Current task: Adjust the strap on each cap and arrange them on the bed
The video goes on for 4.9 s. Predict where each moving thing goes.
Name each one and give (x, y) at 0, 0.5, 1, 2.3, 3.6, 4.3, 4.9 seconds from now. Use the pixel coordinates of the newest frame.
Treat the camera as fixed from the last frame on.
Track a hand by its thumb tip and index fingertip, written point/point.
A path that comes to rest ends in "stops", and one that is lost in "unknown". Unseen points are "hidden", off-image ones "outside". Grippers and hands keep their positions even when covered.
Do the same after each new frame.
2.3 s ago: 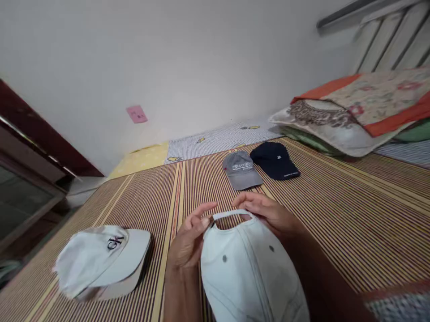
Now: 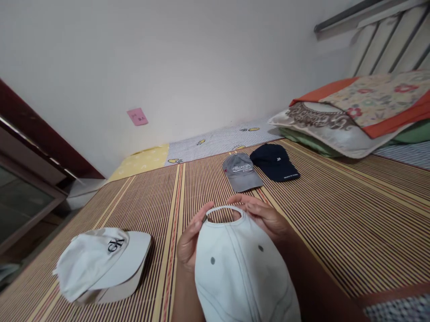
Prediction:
white cap with small pony logo: (245, 273) (247, 270) (237, 264) (228, 249) (232, 243) (230, 245) (237, 249)
left hand: (203, 221)/(212, 204) (204, 215)/(215, 206) (199, 211)/(207, 206) (197, 216)/(205, 210) (199, 213)/(210, 208) (200, 214)/(210, 209) (189, 216)/(200, 207)
right hand: (245, 204)/(232, 200) (251, 205)/(236, 197) (238, 200)/(232, 198) (239, 199)/(234, 204) (243, 200)/(236, 199) (240, 200)/(234, 202) (249, 197)/(243, 202)

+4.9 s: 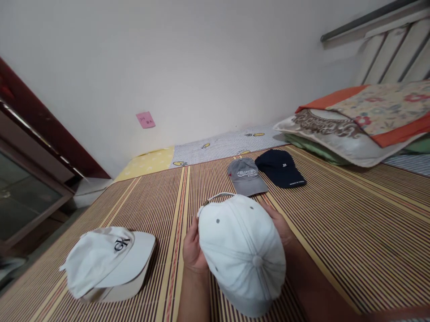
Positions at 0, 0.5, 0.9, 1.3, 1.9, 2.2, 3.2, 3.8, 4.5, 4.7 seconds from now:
white cap with small pony logo: (243, 253) (244, 253) (236, 248) (234, 249) (234, 249) (232, 249) (233, 247) (225, 240) (204, 189) (205, 178)
left hand: (195, 218)/(206, 209) (196, 219)/(209, 212) (205, 215)/(214, 211) (205, 219)/(207, 216) (199, 220)/(202, 221) (199, 232)/(201, 233) (244, 301)/(243, 293) (231, 288)/(225, 274) (207, 222)/(205, 213) (206, 201)/(206, 197)

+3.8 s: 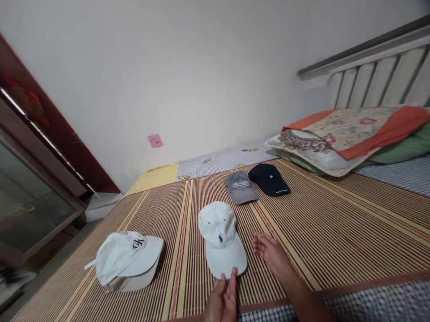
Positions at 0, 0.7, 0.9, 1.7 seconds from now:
white cap with small pony logo: (221, 238) (204, 197) (206, 188) (212, 191)
left hand: (225, 273)/(221, 266) (207, 223)/(206, 217) (206, 207)/(206, 204) (208, 204)/(210, 204)

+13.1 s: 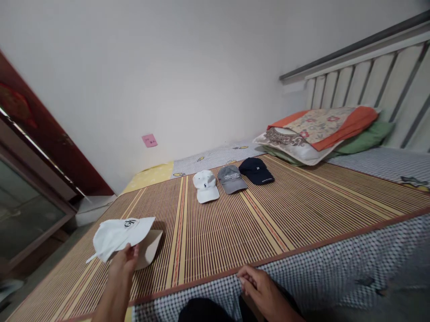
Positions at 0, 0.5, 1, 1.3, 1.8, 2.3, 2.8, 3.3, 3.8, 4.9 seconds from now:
white cap with CK logo: (121, 235) (128, 198) (215, 238) (220, 248) (221, 253) (224, 264) (221, 260) (231, 269) (218, 221) (219, 225)
left hand: (125, 237)/(127, 236) (139, 225)/(132, 222) (208, 264)/(205, 250) (211, 271)/(209, 258) (208, 269)/(206, 251) (208, 265)/(216, 255) (203, 259)/(215, 250) (211, 270)/(218, 257) (202, 223)/(210, 215) (198, 215)/(212, 206)
right hand: (241, 279)/(241, 286) (242, 280)/(240, 286) (245, 267)/(242, 278) (260, 256)/(249, 266) (246, 261)/(245, 266) (252, 263)/(246, 261) (256, 270)/(248, 266) (254, 278)/(250, 278) (233, 213)/(227, 214) (229, 202)/(215, 202)

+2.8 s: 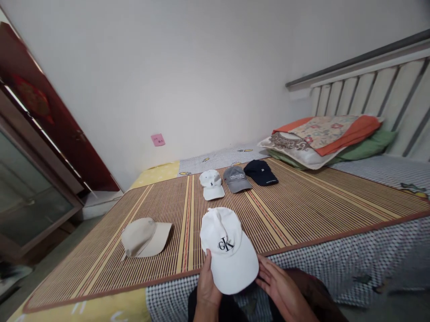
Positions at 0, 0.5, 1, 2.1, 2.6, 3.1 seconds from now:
white cap with CK logo: (228, 248) (237, 255) (226, 214) (226, 218) (229, 221) (227, 223)
left hand: (211, 247)/(222, 240) (219, 256)/(225, 246) (211, 215)/(218, 208) (206, 208)/(219, 201) (201, 211)/(213, 201) (211, 210)/(218, 206)
right hand: (260, 256)/(253, 254) (259, 262)/(254, 264) (240, 206)/(234, 207) (236, 198)/(223, 197) stops

